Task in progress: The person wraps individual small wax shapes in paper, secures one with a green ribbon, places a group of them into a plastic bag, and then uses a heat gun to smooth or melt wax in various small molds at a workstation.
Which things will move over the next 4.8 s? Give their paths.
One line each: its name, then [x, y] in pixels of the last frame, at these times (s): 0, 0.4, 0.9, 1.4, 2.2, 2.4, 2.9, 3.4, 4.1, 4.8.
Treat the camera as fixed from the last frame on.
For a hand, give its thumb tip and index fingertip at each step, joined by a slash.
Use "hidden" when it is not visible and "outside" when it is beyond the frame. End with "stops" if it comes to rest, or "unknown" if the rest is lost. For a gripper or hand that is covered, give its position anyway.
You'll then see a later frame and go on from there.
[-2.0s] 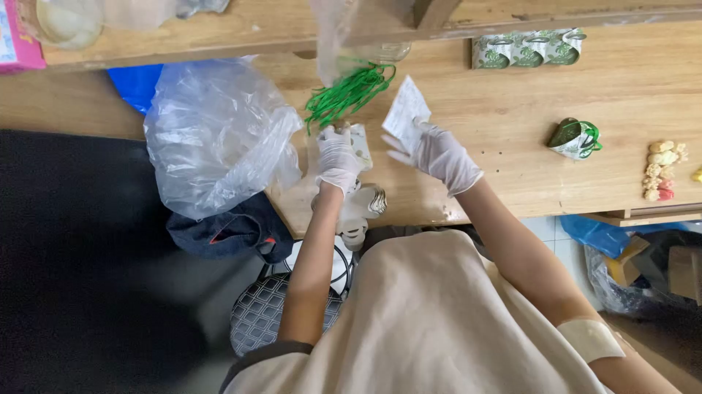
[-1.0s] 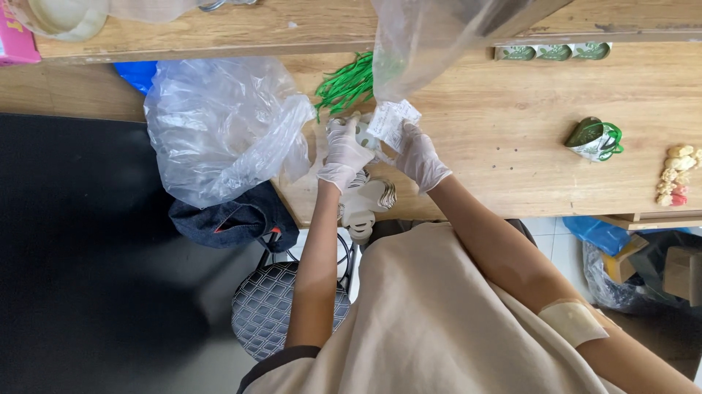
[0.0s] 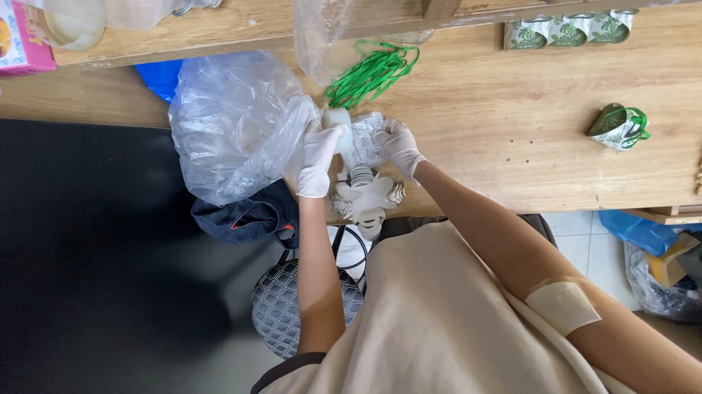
clear printed plastic sachet: [366, 138] [366, 130] [363, 163] stops
round white silicone mold: [338, 129] [360, 137] [364, 137] [359, 168] stops
leaf-patterned folding gift box: [615, 126] [615, 126] [615, 126] [631, 142] outside outside outside outside [668, 195] [437, 236]
green ribbon: [637, 126] [637, 126] [637, 126] [637, 126] [689, 160] outside outside outside [601, 144] [474, 90]
left hand: [341, 129]/[333, 110] [374, 144]/[360, 124] [380, 150]/[354, 123] [400, 147]/[359, 105] [636, 209]/[649, 153] [678, 219]/[684, 156] [685, 222]/[687, 161] [661, 213]/[642, 145] [602, 216]/[593, 149] [435, 250]/[408, 195]
right hand: [374, 134]/[373, 130] [376, 134]/[378, 130] [401, 126]/[400, 127] [624, 160]/[637, 154] [695, 151]/[677, 155] outside outside outside [628, 163]/[636, 155] [500, 76]/[499, 74]

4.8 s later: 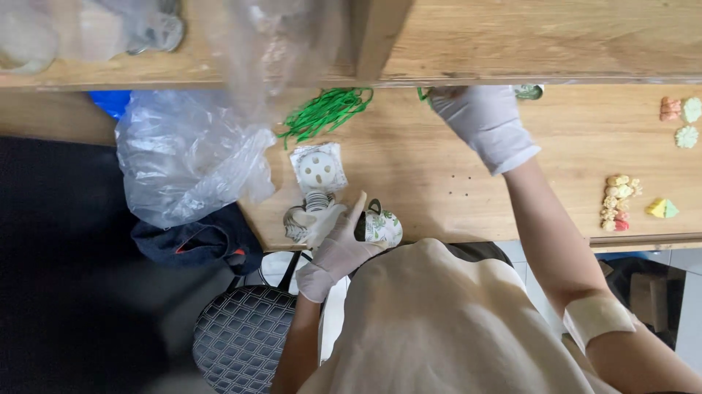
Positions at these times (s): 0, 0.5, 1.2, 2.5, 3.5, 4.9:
leaf-patterned folding gift box: [380, 228] [356, 204] [403, 167] [515, 198] [516, 189] [534, 190]
green ribbon: [423, 94] [330, 99] hidden hidden hidden hidden
left hand: [382, 245]/[361, 192] [366, 225]/[333, 174] [413, 195]/[388, 132] [514, 212]/[506, 191] [502, 198]/[502, 185] [476, 194]/[482, 180]
right hand: [445, 84]/[446, 82] [337, 91]/[344, 80] [453, 147]/[444, 142] [521, 201]/[520, 200] [528, 194]/[536, 183] [534, 199]/[548, 181]

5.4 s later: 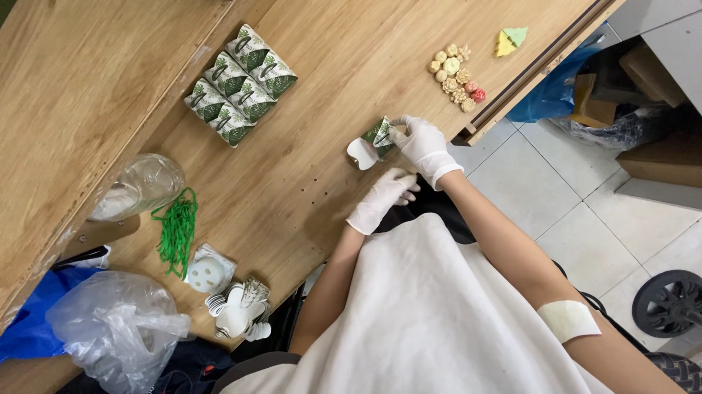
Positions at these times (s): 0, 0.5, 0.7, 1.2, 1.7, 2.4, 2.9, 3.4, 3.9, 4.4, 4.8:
leaf-patterned folding gift box: [375, 140] [372, 136] [373, 136] [377, 134] [380, 142] [334, 186] [218, 309] [203, 321] [215, 321] stops
clear printed plastic sachet: hidden hidden hidden hidden [378, 139] [333, 185] [227, 309] [228, 295] [163, 337] [241, 283] [369, 210]
small pink wax shape: hidden hidden hidden hidden [381, 135] [335, 183] [224, 309] [223, 301] [159, 337] [242, 279] [360, 198]
small pink wax shape: hidden hidden hidden hidden [374, 142] hidden hidden hidden [163, 347] [251, 279] [344, 209]
left hand: [412, 178]/[413, 178] [379, 147]/[368, 141] [381, 152]/[372, 147] [370, 148]/[365, 140] [378, 166]/[364, 122] [340, 196]/[327, 178] [239, 308]/[215, 310] [229, 308]/[215, 304] [179, 347]/[145, 334] [247, 293]/[207, 259] [353, 214]/[341, 178]
right hand: [390, 134]/[393, 125] [380, 143]/[385, 136] [382, 142]/[389, 132] [382, 146]/[391, 136] [418, 146]/[401, 125] [372, 172]/[357, 157] [247, 282]/[225, 282] [222, 316]/[215, 297] [197, 306]/[193, 284] [250, 307]/[242, 278] [383, 212]/[369, 190]

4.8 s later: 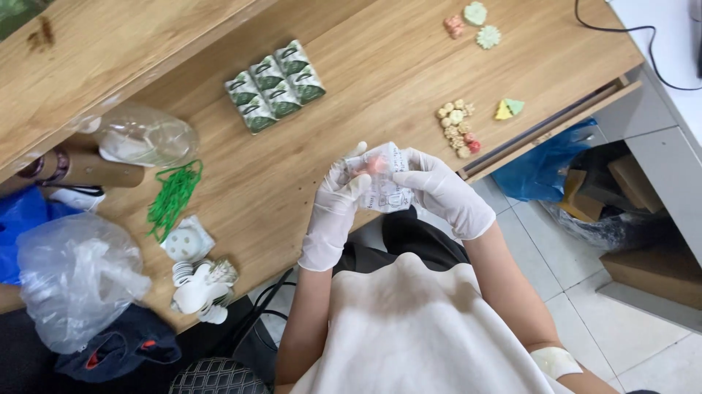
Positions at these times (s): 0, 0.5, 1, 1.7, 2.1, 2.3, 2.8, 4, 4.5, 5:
clear printed plastic sachet: [382, 177] [460, 156] [456, 148] [408, 149] [392, 159] [393, 163] [378, 156] [364, 143] [404, 140] [419, 150]
small pink wax shape: [376, 164] [435, 151] [441, 145] [399, 155] [385, 166] [387, 172] [408, 182] [473, 132] [465, 136] [465, 136]
small pink wax shape: [360, 172] [434, 148] [438, 135] [388, 133] [375, 143] [378, 148] hidden hidden [391, 134] [406, 140]
left hand: [367, 178]/[363, 147] [442, 159]/[436, 126] [450, 144]/[447, 115] [398, 133]/[399, 129] [384, 146]/[381, 144] [387, 152]/[385, 146] [368, 140]/[368, 136] [355, 130]/[353, 127] [387, 124]/[391, 125] [402, 128]/[406, 126]
right hand: [395, 175]/[385, 160] [480, 170]/[470, 149] [481, 165]/[484, 160] [444, 159]/[432, 150] [404, 169]/[407, 151] [396, 172]/[400, 154] [416, 182]/[420, 164] [485, 133]/[483, 121] [471, 128]/[448, 125] [442, 155]/[443, 158]

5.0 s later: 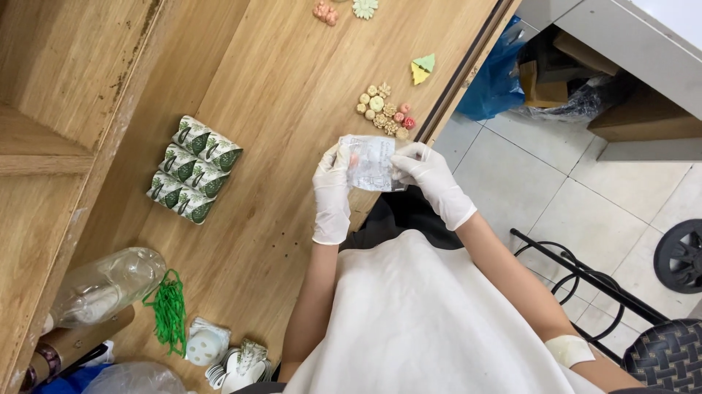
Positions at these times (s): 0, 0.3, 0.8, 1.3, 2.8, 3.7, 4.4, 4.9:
clear printed plastic sachet: [371, 162] [375, 164] [369, 161] [373, 165] [330, 161] [309, 172] [308, 176] [376, 172]
small pink wax shape: [353, 160] [358, 162] [356, 162] [370, 172] [404, 159] [451, 89] [445, 89] [444, 131]
left hand: [344, 149]/[347, 142] [350, 150]/[352, 142] [346, 147]/[351, 149] [346, 150]/[350, 155] [299, 147]/[306, 156] [275, 162]/[282, 169] [276, 167]/[283, 174] [353, 158]/[357, 167]
right hand: [396, 158]/[398, 160] [405, 161]/[409, 160] [407, 158]/[401, 165] [417, 159]/[388, 162] [419, 149]/[407, 150] [462, 81]/[442, 85] [458, 81]/[435, 84] [453, 126]/[438, 126]

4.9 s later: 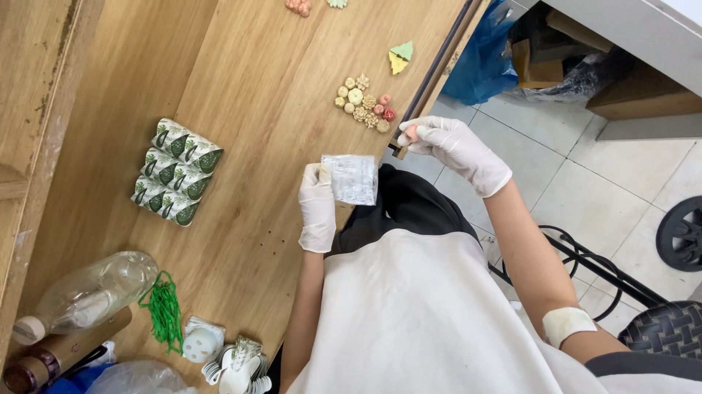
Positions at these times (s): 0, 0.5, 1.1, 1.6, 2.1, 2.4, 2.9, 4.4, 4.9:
clear printed plastic sachet: [350, 178] [374, 190] [350, 204] [373, 199] [465, 153] [476, 145] [478, 145] [367, 226] [364, 226]
small pink wax shape: [412, 134] [397, 156] [406, 140] [543, 95] outside outside outside [389, 93] [385, 97]
left hand: [325, 166]/[330, 175] [355, 171]/[358, 183] [332, 185]/[337, 197] [354, 177]/[360, 186] [446, 134]/[448, 139] [456, 133]/[457, 137] [459, 134]/[459, 140] [342, 229]/[349, 228] [338, 231]/[343, 230]
right hand: [420, 129]/[407, 129] [401, 154]/[390, 153] [414, 138]/[404, 139] [553, 90]/[541, 91] outside outside outside [387, 100]/[388, 89] [387, 104]/[384, 89]

